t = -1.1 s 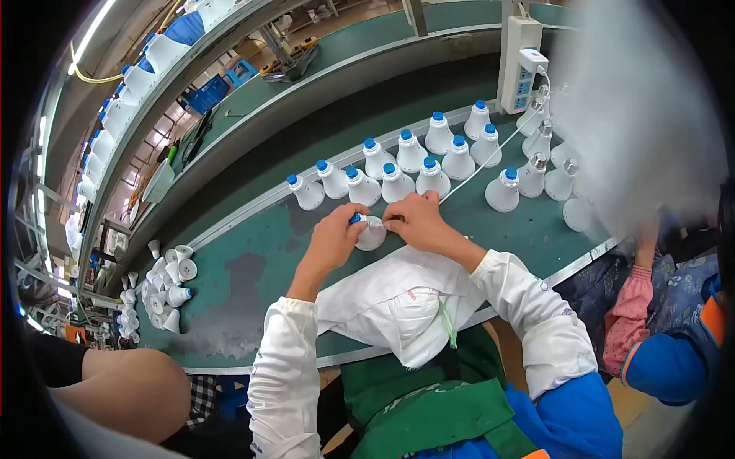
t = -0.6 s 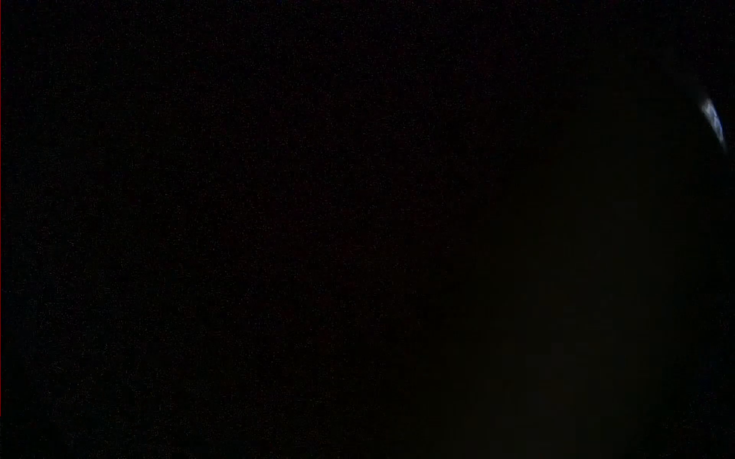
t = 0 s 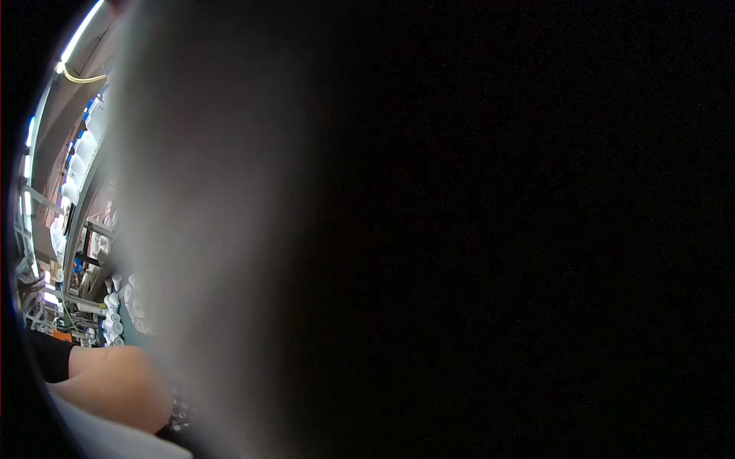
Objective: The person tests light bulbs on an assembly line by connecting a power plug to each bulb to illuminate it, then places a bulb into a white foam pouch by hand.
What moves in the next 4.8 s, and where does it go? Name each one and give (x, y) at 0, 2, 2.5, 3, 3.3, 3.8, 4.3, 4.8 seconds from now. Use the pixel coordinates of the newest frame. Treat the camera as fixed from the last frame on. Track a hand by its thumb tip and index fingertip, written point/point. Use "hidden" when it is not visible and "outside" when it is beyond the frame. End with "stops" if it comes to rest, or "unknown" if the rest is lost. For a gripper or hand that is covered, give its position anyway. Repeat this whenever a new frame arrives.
left hand: (343, 224)/(339, 215) (340, 226)/(332, 214) (270, 257)/(264, 249) (263, 266)/(259, 259) (235, 281)/(231, 275) (239, 276)/(235, 270) (229, 262)/(227, 264) (216, 267)/(214, 267)
right hand: (389, 207)/(394, 215) (412, 187)/(404, 200) (375, 202)/(372, 214) (406, 204)/(406, 214) (382, 208)/(386, 216) (395, 205)/(403, 212) (394, 208)/(402, 210) (394, 211)/(403, 214)

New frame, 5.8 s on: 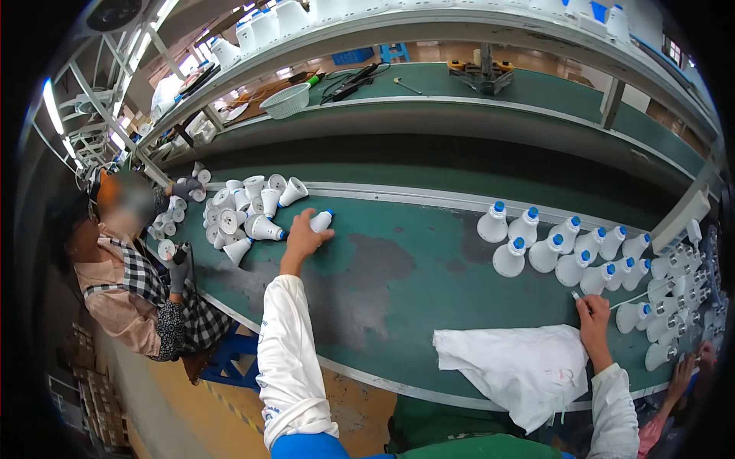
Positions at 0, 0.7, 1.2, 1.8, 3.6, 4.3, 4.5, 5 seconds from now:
white bulb with blue cap: (320, 221) (475, 274) (411, 260) (399, 286) (413, 277) (562, 292) (562, 293) (570, 300)
left hand: (327, 231)/(313, 213) (452, 255)/(477, 258) (426, 265)/(401, 241) (418, 294)/(387, 272) (386, 275)/(392, 253) (561, 283)/(543, 267) (552, 282)/(548, 265) (556, 291)/(560, 277)
right hand: (580, 302)/(583, 307) (579, 305)/(581, 311) (581, 300)/(582, 304) (580, 293)/(586, 301) (574, 306)/(575, 308) (579, 292)/(578, 297) (571, 298)/(568, 304) (567, 299)/(564, 304)

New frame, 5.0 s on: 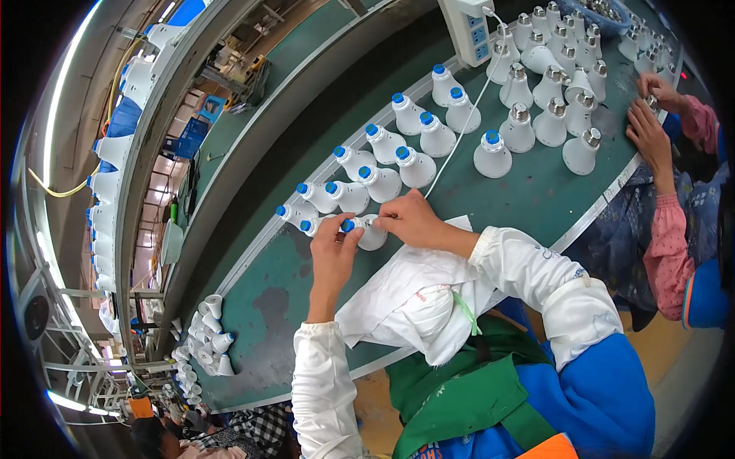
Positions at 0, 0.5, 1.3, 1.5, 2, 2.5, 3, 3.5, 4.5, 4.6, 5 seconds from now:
white power cable with connector: (371, 221) (371, 224) (375, 224) (382, 211) (382, 202) (382, 201) (383, 202) (384, 202) (402, 173) (400, 178) (403, 159)
white bulb with blue cap: (366, 232) (370, 230) (372, 230) (373, 230) (375, 229) (375, 230) (376, 230) (374, 228) (386, 208) (385, 207) (405, 197)
left hand: (358, 231)/(353, 217) (361, 232)/(357, 215) (370, 240)/(360, 218) (375, 236)/(359, 217) (373, 227)/(358, 216) (373, 227)/(358, 217) (373, 226)/(358, 216) (372, 225)/(357, 214) (386, 204)/(369, 190) (389, 203)/(371, 191) (406, 192)/(389, 174)
right hand: (376, 225)/(386, 227) (374, 229)/(385, 230) (381, 229)/(393, 229) (386, 216)/(402, 218) (388, 204)/(399, 205) (390, 205)/(398, 207) (389, 203)/(400, 205) (388, 204)/(399, 205) (405, 174)/(410, 174) (403, 178)/(409, 176) (406, 163)/(412, 159)

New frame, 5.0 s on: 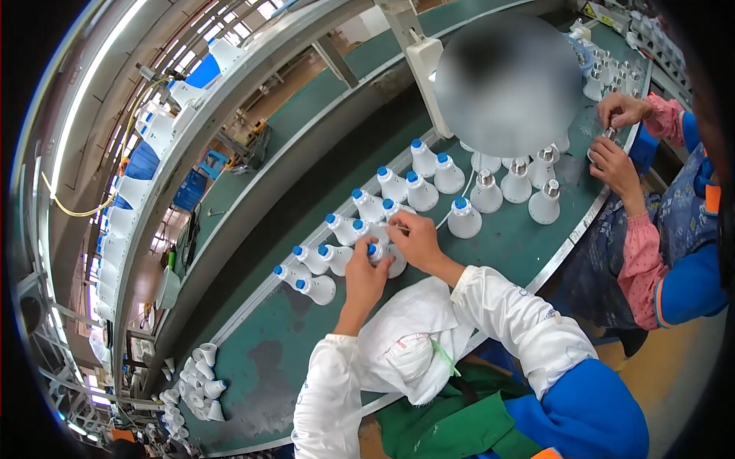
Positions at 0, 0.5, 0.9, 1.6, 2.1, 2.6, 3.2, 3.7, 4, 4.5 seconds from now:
white power cable with connector: (385, 226) (354, 272) (364, 278) (363, 279) (361, 269) (364, 269) (366, 275) stops
white bulb with blue cap: (388, 259) (399, 240) stops
white bulb with blue cap: (214, 389) (214, 389) (214, 389) (218, 368) (347, 293) (362, 284) stops
left hand: (388, 255)/(373, 239) (321, 310)/(308, 293) (237, 385)/(224, 378) (220, 368)/(211, 364) (344, 291)/(331, 281) (354, 279)/(347, 268) (349, 278)/(342, 270) (349, 277)/(344, 269) (349, 276)/(347, 267) (351, 275)/(354, 269)
right hand: (387, 229)/(393, 226) (367, 276)/(368, 269) (370, 280)/(372, 276) (370, 282)/(372, 277) (367, 275)/(372, 270) (369, 271)/(375, 269) (370, 280)/(376, 278) stops

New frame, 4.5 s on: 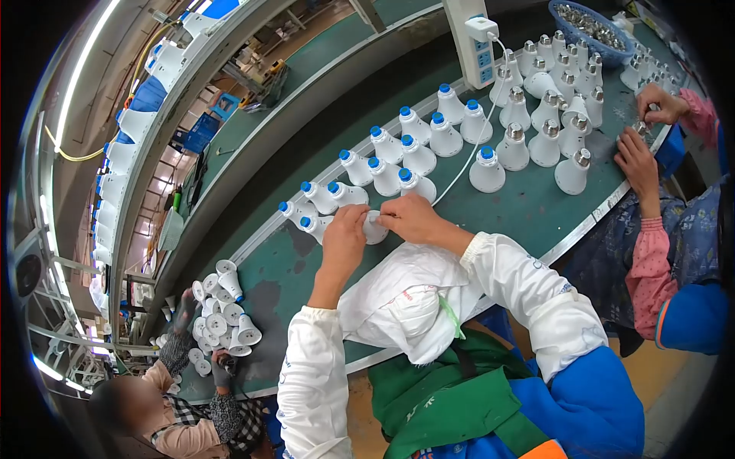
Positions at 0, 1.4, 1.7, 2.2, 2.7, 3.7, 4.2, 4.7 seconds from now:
white power cable with connector: (376, 217) (382, 203) (382, 202) (382, 196) (380, 204) (386, 203) (368, 229) (370, 231)
white bulb with blue cap: (373, 227) (374, 226) (374, 225) (378, 213) stops
white bulb with blue cap: (247, 333) (247, 333) (247, 333) (247, 333) (247, 333) (246, 335) (293, 283) (353, 243)
left hand: (361, 216)/(365, 209) (372, 220)/(363, 209) (371, 221)/(364, 210) (376, 210)/(365, 194) (254, 276)/(245, 273) (275, 324)/(245, 314) (301, 279)/(285, 264) (358, 250)/(348, 225)
right hand: (379, 220)/(387, 222) (385, 205)/(394, 209) (385, 205)/(393, 209) (387, 197)/(394, 203) (384, 208)/(389, 209) (390, 205)/(399, 209) (378, 231)/(386, 230) (378, 234)/(385, 232)

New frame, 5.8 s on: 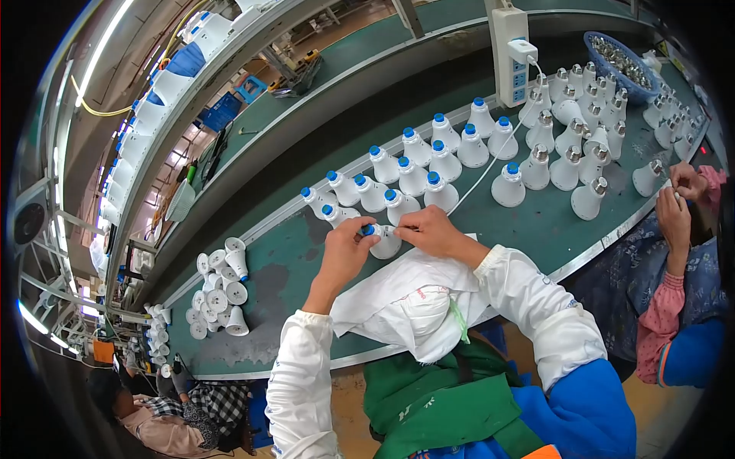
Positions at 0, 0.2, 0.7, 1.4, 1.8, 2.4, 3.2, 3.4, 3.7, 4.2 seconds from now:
white power cable with connector: (389, 231) (389, 232) (389, 232) (387, 232) (389, 231) (391, 232) (403, 212) stops
right hand: (397, 234)/(406, 236) (396, 237)/(404, 238) (394, 237)/(403, 240) (391, 236)/(397, 237) (393, 235)/(401, 234) (398, 237)/(402, 239) (410, 218)/(418, 220) stops

